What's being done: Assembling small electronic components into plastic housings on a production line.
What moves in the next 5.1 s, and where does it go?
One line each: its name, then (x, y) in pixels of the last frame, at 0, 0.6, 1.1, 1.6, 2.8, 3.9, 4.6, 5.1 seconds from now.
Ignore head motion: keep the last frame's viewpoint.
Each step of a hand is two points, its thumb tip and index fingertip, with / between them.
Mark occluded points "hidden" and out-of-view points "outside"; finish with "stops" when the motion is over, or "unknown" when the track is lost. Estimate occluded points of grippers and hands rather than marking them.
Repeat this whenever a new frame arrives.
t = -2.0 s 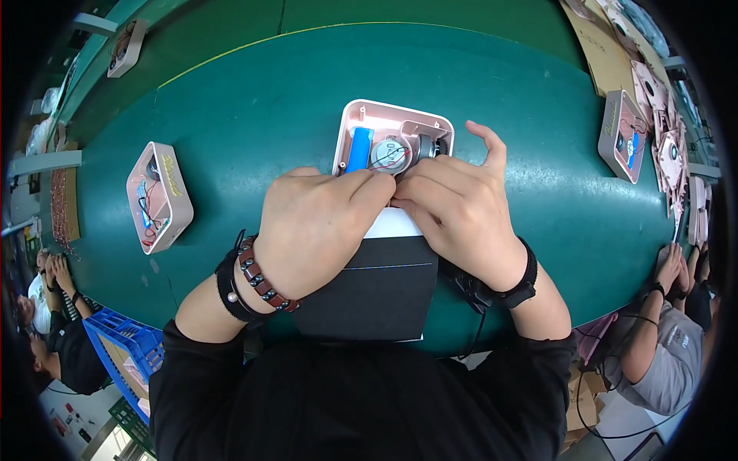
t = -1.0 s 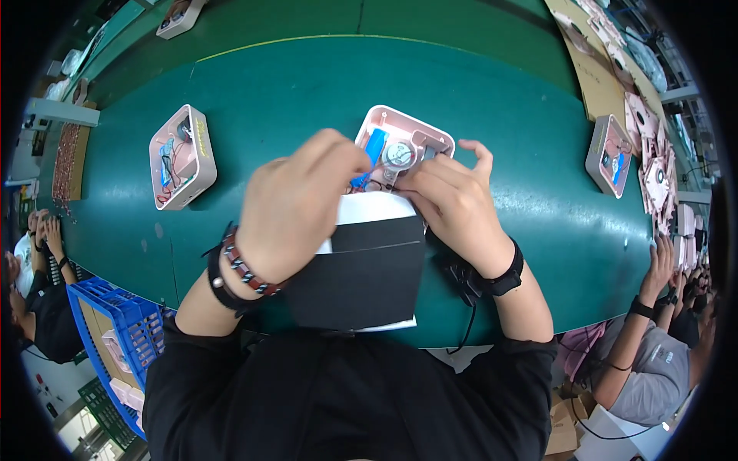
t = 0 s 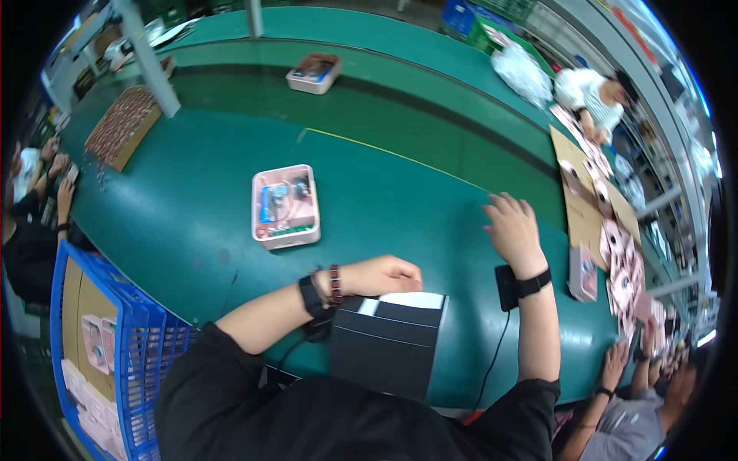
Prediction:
pink plastic housing with electronics: (314, 74) (335, 82) (454, 239) (469, 253) (469, 253) (472, 242) (463, 263) (465, 268)
sheet of black tape strips on white backing: (386, 343) (393, 338) (401, 339) (433, 348) (436, 335) (424, 316) stops
black tape strip: hidden hidden hidden (446, 307) (523, 221) (465, 233) (500, 246) (477, 241)
left hand: (414, 289)/(414, 296) (414, 329)/(404, 336) (421, 300)/(421, 302) (453, 317)/(455, 302) (429, 279)/(441, 280) (458, 231)/(457, 227) (453, 260)/(447, 260) (456, 264)/(452, 262)
right hand: (484, 227)/(482, 210) (347, 95)/(348, 85) (457, 281)/(457, 276) (474, 319)/(481, 302) (485, 273)/(519, 236) (462, 258)/(470, 230) (470, 285)/(490, 253) (461, 278)/(483, 246)

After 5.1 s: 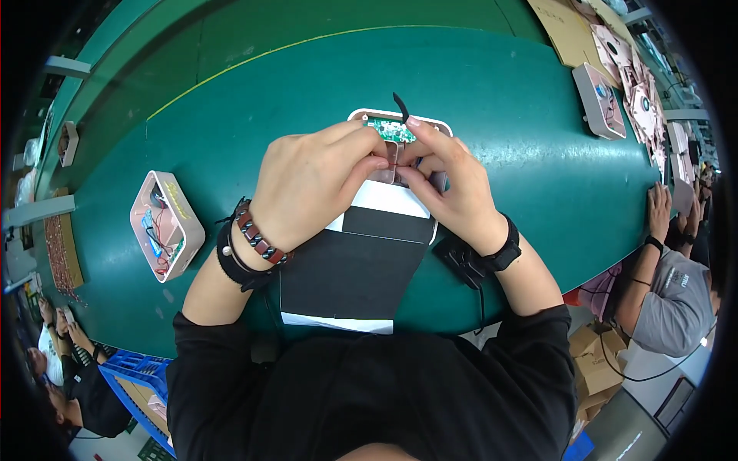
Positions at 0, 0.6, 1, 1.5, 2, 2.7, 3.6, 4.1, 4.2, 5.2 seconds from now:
black tape strip: (400, 107) (408, 160) (404, 160) (401, 155) (409, 157) (408, 149) (411, 152) (415, 145) (413, 143) (407, 146)
left hand: (380, 159)/(372, 157) (383, 161)/(380, 157) (390, 160)/(379, 160) (387, 158)/(380, 157) (393, 156)/(383, 155) (391, 150)/(393, 155) (398, 161)/(393, 156) (398, 153)/(390, 147) stops
right hand: (406, 165)/(406, 116) (417, 159)/(426, 148) (408, 160)/(419, 154) (405, 162)/(416, 151) (418, 163)/(423, 162) (415, 164)/(417, 164) (412, 152)/(418, 144) (411, 153)/(423, 123) (409, 157)/(421, 126) (408, 149)/(412, 142)

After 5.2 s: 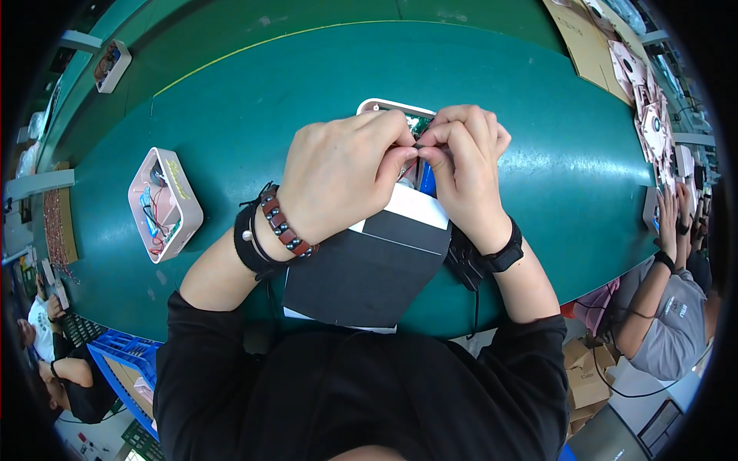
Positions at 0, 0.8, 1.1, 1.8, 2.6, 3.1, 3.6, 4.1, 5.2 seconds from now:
pink plastic housing with electronics: (401, 148) (407, 150) (405, 153) (406, 156) (401, 149) (408, 147) (607, 127) stops
pink plastic housing with electronics: (112, 66) (112, 66) (112, 66) (112, 66) (112, 66) (112, 66) (112, 66) (156, 21) (397, 112)
sheet of black tape strips on white backing: (364, 263) (364, 263) (364, 263) (364, 263) (364, 263) (344, 321) (346, 273) (289, 275) (391, 265)
left hand: (409, 150)/(396, 148) (397, 154)/(392, 150) (393, 160)/(384, 161) (388, 167)/(387, 163) (384, 154)/(386, 151) (340, 274)/(332, 265) (337, 191)/(345, 199) (240, 210)/(307, 229) (352, 221)/(347, 200)
right hand: (416, 149)/(422, 142) (424, 151)/(427, 166) (424, 161)/(424, 168) (415, 166)/(420, 165) (419, 156)/(418, 153) (358, 220)/(338, 187) (395, 66)/(377, 42) (210, 6)/(203, 2) (411, 190)/(408, 157)

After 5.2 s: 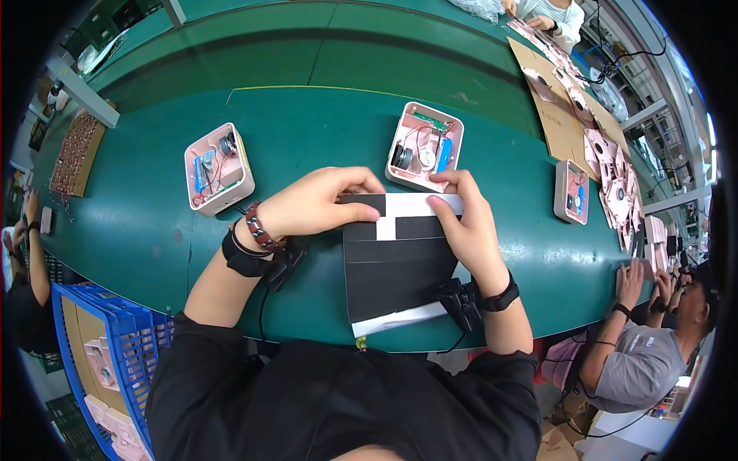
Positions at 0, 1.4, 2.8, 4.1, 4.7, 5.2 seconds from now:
sheet of black tape strips on white backing: (398, 259) (413, 298) (387, 235) stops
black tape strip: (364, 204) (434, 136) (435, 131) (419, 171) (420, 167) (423, 173)
left hand: (383, 207)/(379, 198) (433, 228)/(444, 220) (415, 171)/(409, 166) (411, 167)/(404, 166) (409, 166)/(404, 165) (416, 168)/(408, 166)
right hand: (423, 199)/(426, 176) (423, 196)/(437, 140) (426, 177)/(440, 128) (426, 173)/(429, 170) (422, 173)/(427, 165) (427, 177)/(429, 168)

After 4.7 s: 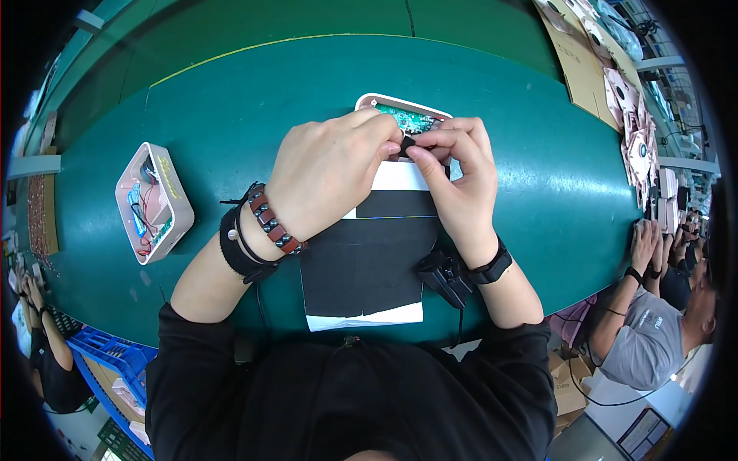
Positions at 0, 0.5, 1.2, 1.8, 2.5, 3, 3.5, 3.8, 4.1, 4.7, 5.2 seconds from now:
left hand: (390, 146)/(383, 144) (400, 150)/(389, 148) (403, 139)/(391, 143) (402, 143)/(392, 144) (402, 147)/(400, 147) (405, 154)/(404, 143) (406, 153)/(400, 145) (402, 145)/(386, 142) (404, 142)/(379, 136) (399, 147)/(392, 144) (399, 151)/(391, 147)
right hand: (410, 150)/(416, 138) (418, 152)/(420, 143) (421, 151)/(422, 148) (425, 145)/(426, 130) (418, 146)/(424, 143) (423, 144)/(427, 140) (424, 144)/(423, 136) (414, 148)/(414, 139) stops

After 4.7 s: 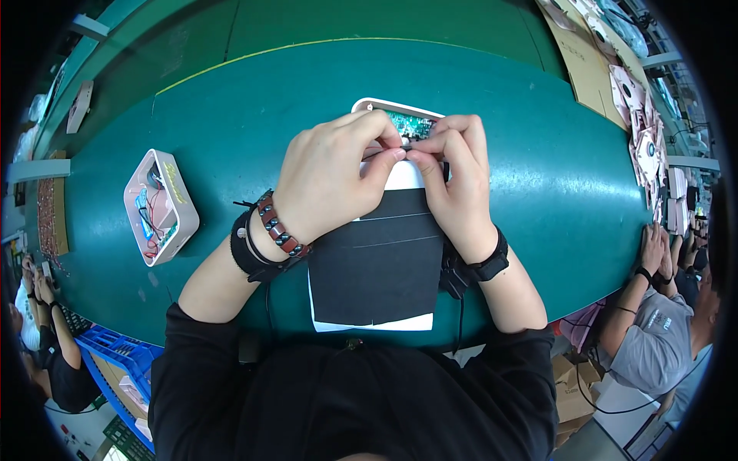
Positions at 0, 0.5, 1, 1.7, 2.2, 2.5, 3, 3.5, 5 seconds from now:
pink plastic housing with electronics: (399, 141) (399, 141) (403, 143) (404, 143) (403, 143) (398, 141) (397, 140) (394, 149) (448, 136)
sheet of black tape strips on white backing: (374, 250) (374, 250) (374, 250) (374, 250) (374, 250) (374, 250) (374, 250) (374, 250) (302, 288)
black tape strip: (407, 149) (409, 150) (408, 142) (401, 165) (403, 156) hidden hidden hidden hidden
left hand: (397, 150)/(390, 148) (398, 154)/(389, 151) (397, 155)/(388, 153) (390, 163)/(385, 159) (384, 150)/(386, 151) (375, 146)/(381, 149) (374, 148)/(377, 144) (357, 189)/(379, 168) (252, 223)/(254, 214)
right hand: (410, 150)/(417, 145) (410, 155)/(412, 151) (426, 150)/(419, 152) (422, 165)/(420, 169) (419, 156)/(418, 158) (416, 151)/(412, 155) (422, 140)/(423, 126) (417, 131)/(417, 127) (404, 194)/(385, 177)

